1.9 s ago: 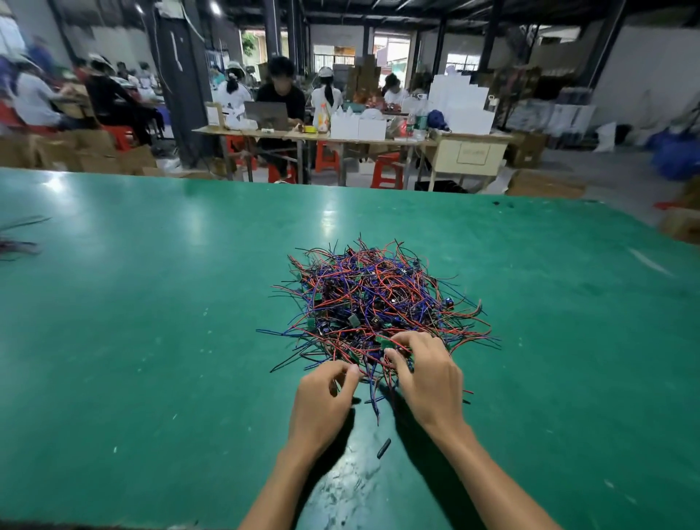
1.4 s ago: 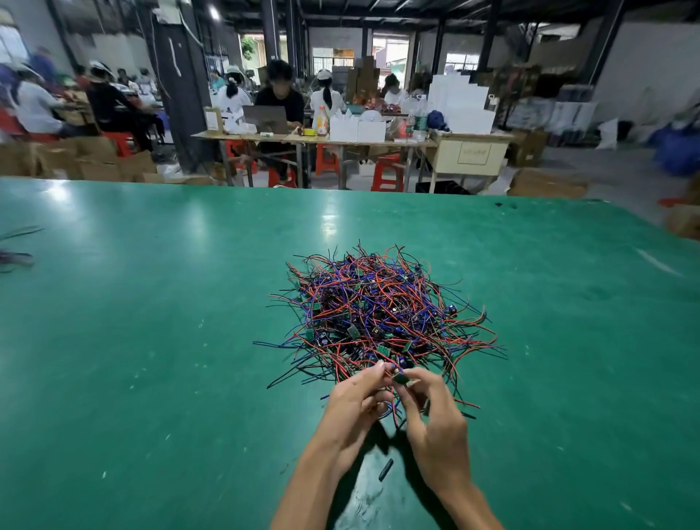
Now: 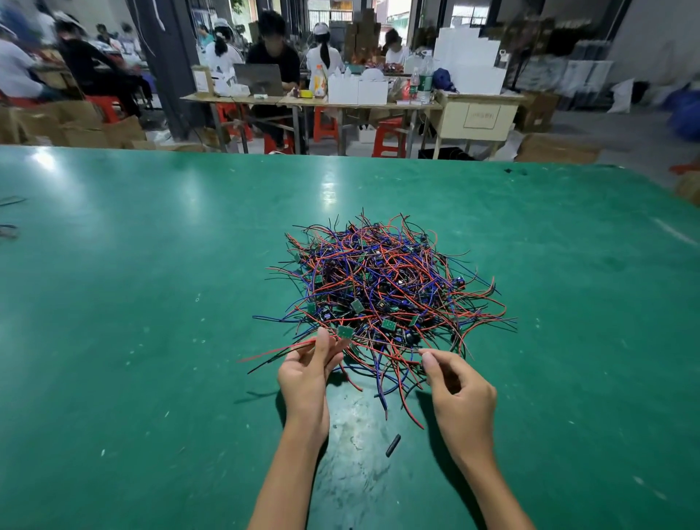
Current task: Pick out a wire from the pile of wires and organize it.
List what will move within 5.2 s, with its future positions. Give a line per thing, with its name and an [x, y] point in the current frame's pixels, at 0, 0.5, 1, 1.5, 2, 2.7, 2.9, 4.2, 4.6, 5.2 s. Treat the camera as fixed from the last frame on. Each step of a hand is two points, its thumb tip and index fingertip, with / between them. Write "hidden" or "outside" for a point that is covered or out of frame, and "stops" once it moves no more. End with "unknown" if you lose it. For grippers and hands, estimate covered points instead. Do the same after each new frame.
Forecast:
small circuit board with wires: [345, 332] [337, 337] [213, 298] [210, 319] [210, 319] [210, 319] [210, 318] [184, 326] stops
loose blue wire: [277, 319] [277, 319] [277, 319] [277, 319] [313, 330] [218, 320] [218, 318] [196, 326] stops
small circuit board with wires: hidden hidden hidden hidden hidden hidden hidden [355, 363] [366, 358] [360, 323]
left hand: [323, 331]/[322, 336] [327, 334]/[322, 337] [227, 295]/[233, 311] [277, 319]/[280, 319] [318, 318]/[325, 325] [211, 328]/[204, 333] [214, 322]/[197, 316] [305, 332]/[310, 342] [356, 363]/[356, 354] [350, 319]/[357, 312]
right hand: [426, 358]/[419, 356] [419, 363]/[420, 363] [416, 363]/[414, 357] [409, 378]/[402, 371] [397, 368]/[393, 361] [398, 376]/[397, 372] [399, 378]/[397, 375] [397, 387]/[399, 384] [369, 338]/[358, 343] [384, 334]/[373, 327]

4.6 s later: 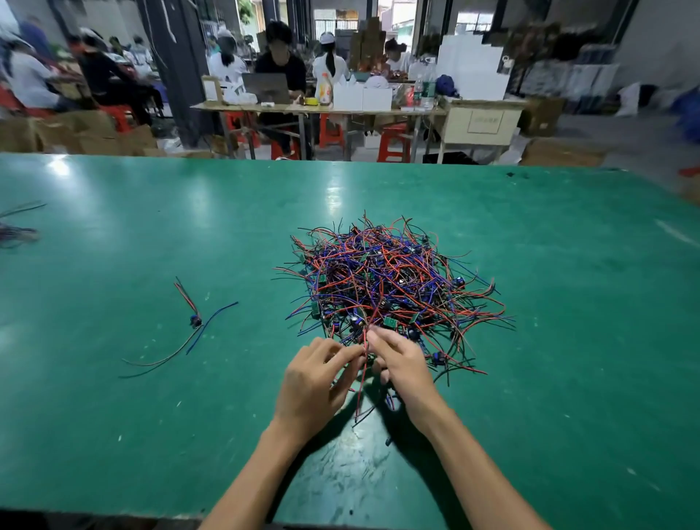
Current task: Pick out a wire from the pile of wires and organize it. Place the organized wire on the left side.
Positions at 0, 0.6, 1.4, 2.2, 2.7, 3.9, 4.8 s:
small circuit board with wires: [366, 352] [360, 318] [345, 308] [203, 328] stops
small circuit board with wires: hidden hidden hidden hidden [351, 334] [213, 346] [213, 346]
small circuit board with wires: hidden hidden hidden hidden hidden [351, 340] [206, 321]
left hand: [356, 356]/[357, 348] [351, 314]/[358, 308] [344, 318]/[349, 303] [304, 329]/[304, 313] [365, 339]/[365, 328] [352, 337]/[350, 341] [230, 355]/[220, 332]
right hand: [369, 332]/[359, 337] [383, 329]/[374, 323] [423, 339]/[407, 341] [417, 341]/[401, 340] [416, 341]/[404, 336] [386, 360]/[382, 359] [403, 362]/[401, 355]

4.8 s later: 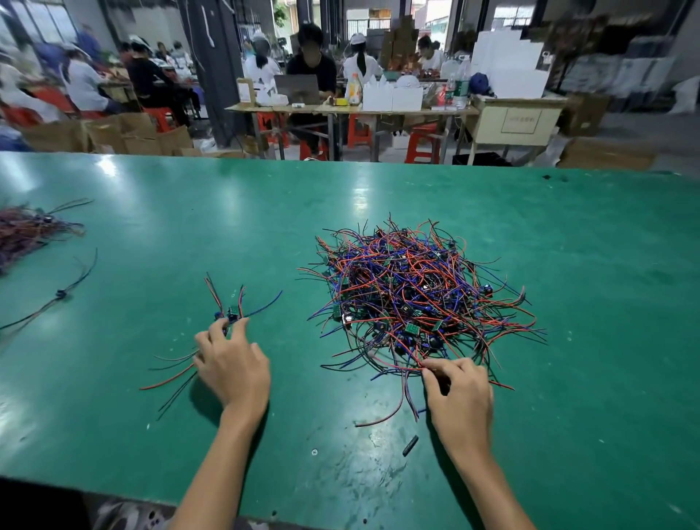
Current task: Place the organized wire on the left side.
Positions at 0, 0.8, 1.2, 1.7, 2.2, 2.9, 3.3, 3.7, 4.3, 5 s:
small circuit board with wires: hidden [380, 332] [365, 314] [290, 281] [278, 297] [260, 321] stops
small circuit board with wires: hidden hidden hidden hidden hidden hidden [390, 344] [371, 332] [384, 335] [240, 331]
left hand: [253, 352]/[244, 329] [400, 339]/[389, 320] [379, 310]/[368, 294] [309, 265]/[295, 257] [303, 320]/[300, 302] [353, 332]/[347, 315] [389, 367]/[379, 350] [365, 325]/[378, 316] [389, 342]/[394, 341] [253, 328]/[242, 333]
right hand: [424, 370]/[423, 362] [452, 356]/[446, 348] [452, 360]/[433, 366] [452, 360]/[430, 367] [442, 360]/[428, 369] [434, 361]/[424, 369] [376, 322]/[372, 314] [407, 329]/[399, 297] [418, 341]/[429, 319] [448, 354]/[442, 351]

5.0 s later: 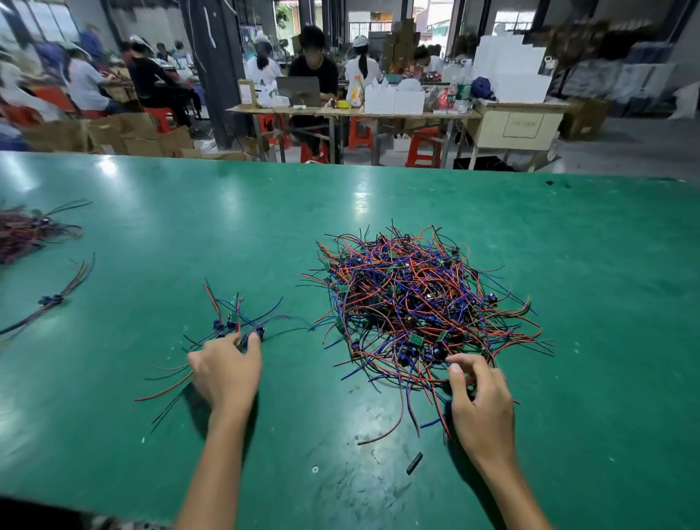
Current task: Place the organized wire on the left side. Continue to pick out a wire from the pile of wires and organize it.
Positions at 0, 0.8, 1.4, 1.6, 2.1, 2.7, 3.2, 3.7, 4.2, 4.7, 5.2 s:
small circuit board with wires: [240, 345] [239, 360] stops
small circuit board with wires: hidden [430, 374] [461, 369] [424, 338] [228, 332] [228, 321] stops
small circuit board with wires: hidden hidden hidden hidden hidden [425, 386] [433, 376] [422, 378] [421, 369] [431, 367] [427, 373]
left hand: [253, 338]/[241, 342] [408, 333]/[407, 328] [422, 365]/[427, 359] [380, 334]/[387, 329] [243, 347]/[232, 338] [390, 370]/[390, 364] [379, 361]/[391, 375] [352, 353]/[360, 375] [343, 352]/[348, 377] [343, 347]/[362, 335] [329, 388]/[353, 357]
right hand: [453, 368]/[447, 365] [413, 379]/[417, 365] [472, 354]/[452, 360] [474, 360]/[459, 349] [457, 367]/[442, 360] [417, 385]/[420, 384] [434, 378]/[434, 376] [419, 387]/[419, 372] [445, 381]/[437, 368] [467, 389]/[454, 378] [471, 395]/[454, 380]

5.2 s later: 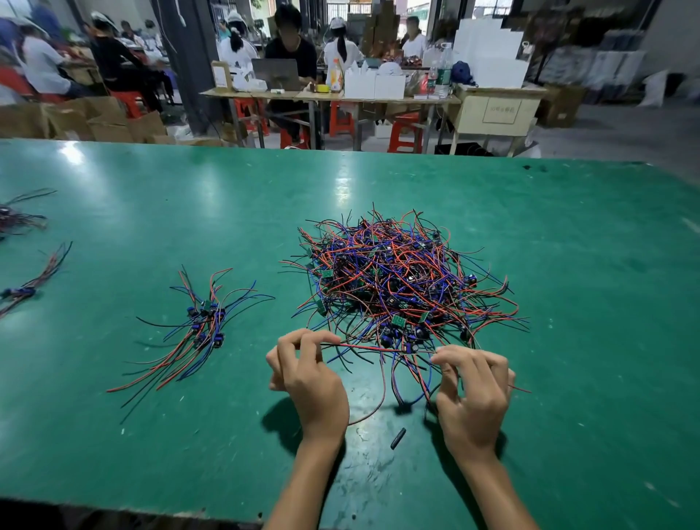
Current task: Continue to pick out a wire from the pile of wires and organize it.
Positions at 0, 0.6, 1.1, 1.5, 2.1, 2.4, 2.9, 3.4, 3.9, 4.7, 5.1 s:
small circuit board with wires: [408, 351] [406, 360] [400, 352] [396, 349] [356, 324] [214, 291] [209, 312] [213, 313] [213, 313] hidden hidden
small circuit board with wires: hidden hidden hidden hidden hidden hidden hidden [413, 356] [404, 351] [400, 323] [374, 302]
left hand: [313, 370]/[336, 339] [394, 365]/[395, 364] [375, 358]/[384, 362] [368, 360]/[380, 355] [334, 335]/[342, 335] [201, 307]/[201, 301] [226, 336]/[229, 318] [411, 360]/[413, 324] [405, 351]/[408, 338] [409, 333]/[410, 322] [370, 305]/[379, 306]
right hand: [451, 371]/[435, 357] [436, 355]/[431, 350] [431, 354]/[427, 347] [427, 356]/[420, 347] [430, 355]/[432, 340] [422, 357]/[419, 343] [422, 361]/[424, 365] [436, 354]/[433, 352] [451, 349]/[443, 351] [458, 348]/[443, 348] [456, 349]/[437, 350]

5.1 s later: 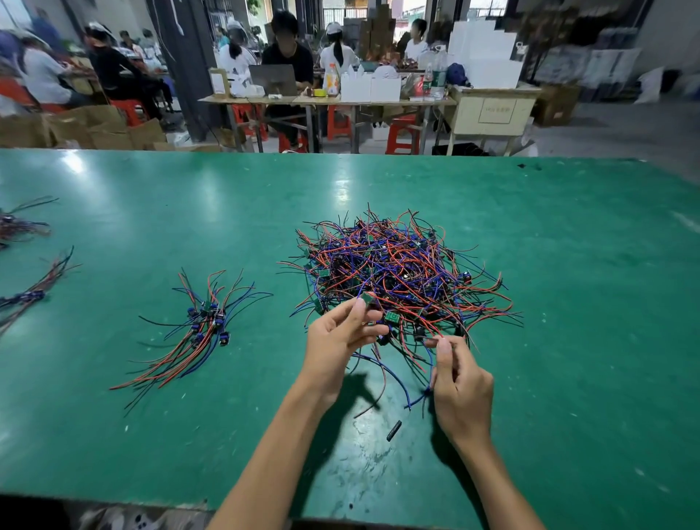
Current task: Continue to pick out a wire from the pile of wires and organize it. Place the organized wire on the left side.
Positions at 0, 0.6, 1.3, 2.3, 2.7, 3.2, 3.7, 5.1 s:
small circuit board with wires: [369, 298] [357, 313] [209, 321] hidden hidden hidden hidden hidden
small circuit board with wires: hidden hidden hidden [354, 321] [317, 313] [225, 335] stops
small circuit board with wires: hidden hidden hidden [386, 338] [386, 338] [387, 347] [398, 349] [215, 359]
left hand: [364, 301]/[373, 302] [353, 313]/[349, 304] [212, 343]/[217, 326] [348, 325]/[365, 317] [318, 327]/[318, 304] [223, 365]/[233, 317] [402, 359]/[404, 341] [380, 327]/[385, 317]
right hand: [448, 342]/[431, 344] [451, 343]/[435, 354] [435, 343]/[426, 357] [425, 351]/[410, 367] [419, 353]/[406, 369] [393, 358]/[399, 346] [414, 349]/[407, 352] [391, 373]/[387, 367]

